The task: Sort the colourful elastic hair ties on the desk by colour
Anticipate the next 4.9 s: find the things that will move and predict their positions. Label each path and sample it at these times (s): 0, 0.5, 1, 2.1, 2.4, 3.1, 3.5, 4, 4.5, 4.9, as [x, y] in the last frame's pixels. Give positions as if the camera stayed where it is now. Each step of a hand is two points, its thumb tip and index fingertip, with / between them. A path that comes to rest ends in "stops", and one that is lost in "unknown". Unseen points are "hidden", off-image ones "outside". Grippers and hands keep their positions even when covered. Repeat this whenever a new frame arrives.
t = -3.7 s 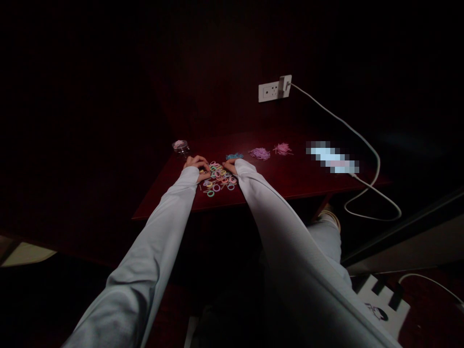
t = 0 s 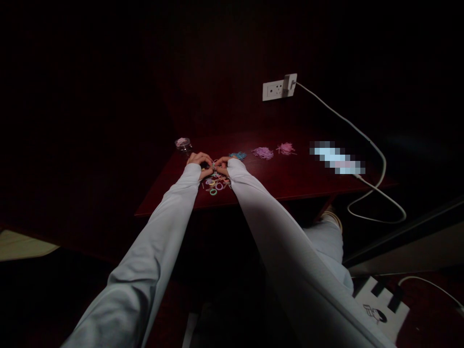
light purple hair tie: hidden [216, 162] [216, 162] [217, 163] [217, 162] [219, 161] [223, 160] [223, 159] [228, 155] hidden

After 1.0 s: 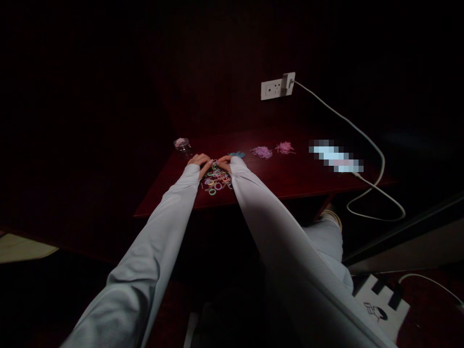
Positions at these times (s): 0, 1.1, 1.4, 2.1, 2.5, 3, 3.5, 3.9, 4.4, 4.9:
light purple hair tie: [215, 161] [216, 163] [216, 162] [217, 161] [222, 159] [222, 159] [226, 155] hidden hidden hidden

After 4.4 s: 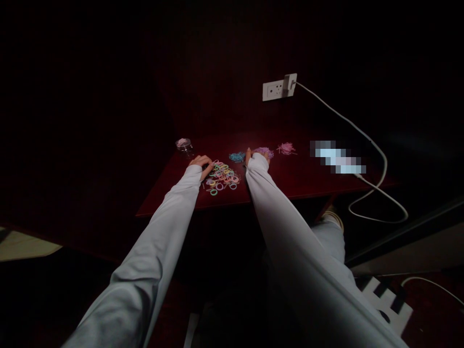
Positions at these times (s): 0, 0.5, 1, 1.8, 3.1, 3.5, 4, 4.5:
left hand: [212, 162]/[211, 168] [206, 157]/[205, 164] [220, 178]/[223, 167] [217, 162]/[211, 164] [210, 168]/[213, 171] [211, 170]/[205, 172] [204, 170]/[204, 171] [213, 172]/[212, 174]
right hand: [247, 149]/[244, 157] [236, 151]/[234, 163] [224, 155]/[225, 167] [231, 157]/[230, 168] stops

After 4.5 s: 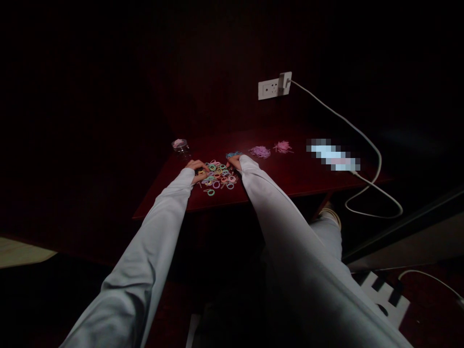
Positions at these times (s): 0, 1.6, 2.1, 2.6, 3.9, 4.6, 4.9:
light purple hair tie: hidden hidden hidden hidden [208, 168] [210, 165] [233, 148]
left hand: [208, 172]/[207, 174] [206, 173]/[207, 174] [207, 175]/[206, 174] [205, 171]/[205, 172] [212, 168]/[207, 169] [207, 166]/[205, 169] [204, 161]/[206, 162]
right hand: [225, 157]/[224, 167] [224, 158]/[224, 168] [223, 158]/[223, 168] [223, 158]/[226, 168] [201, 167]/[209, 172] [203, 164]/[211, 167] [234, 148]/[234, 154]

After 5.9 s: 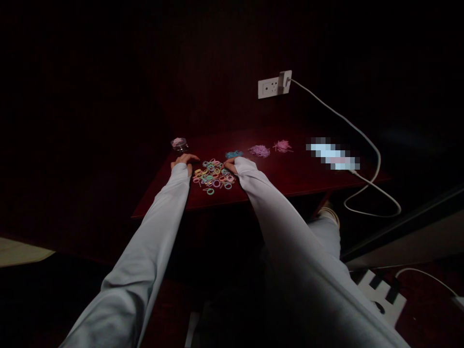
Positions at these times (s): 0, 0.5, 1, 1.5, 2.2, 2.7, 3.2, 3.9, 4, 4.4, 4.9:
left hand: [189, 166]/[198, 160] [205, 168]/[210, 165] [189, 159]/[195, 157] [201, 160]/[206, 157] [211, 167]/[209, 169] [204, 158]/[201, 162] [200, 158]/[199, 163] [205, 161]/[207, 165] [206, 162]/[207, 165] [213, 163]/[215, 159] [221, 168]/[224, 164]
right hand: [225, 163]/[223, 167] [220, 158]/[221, 167] [221, 157]/[220, 167] stops

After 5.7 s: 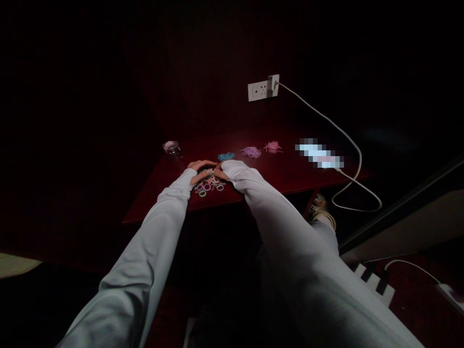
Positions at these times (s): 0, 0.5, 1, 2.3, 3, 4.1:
left hand: [212, 169]/[217, 166] [215, 178]/[218, 163] [206, 164]/[214, 159] [202, 163]/[207, 163] [208, 183]/[213, 167] [203, 166]/[205, 168]
right hand: [211, 174]/[216, 177] [221, 175]/[218, 166] [208, 188]/[213, 164] [213, 160]/[213, 162] [218, 171]/[219, 169] unknown

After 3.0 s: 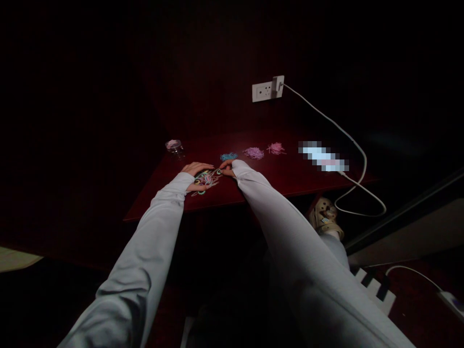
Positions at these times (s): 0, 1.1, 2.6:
left hand: [209, 185]/[214, 169] [204, 167]/[206, 169] [203, 167]/[206, 170]

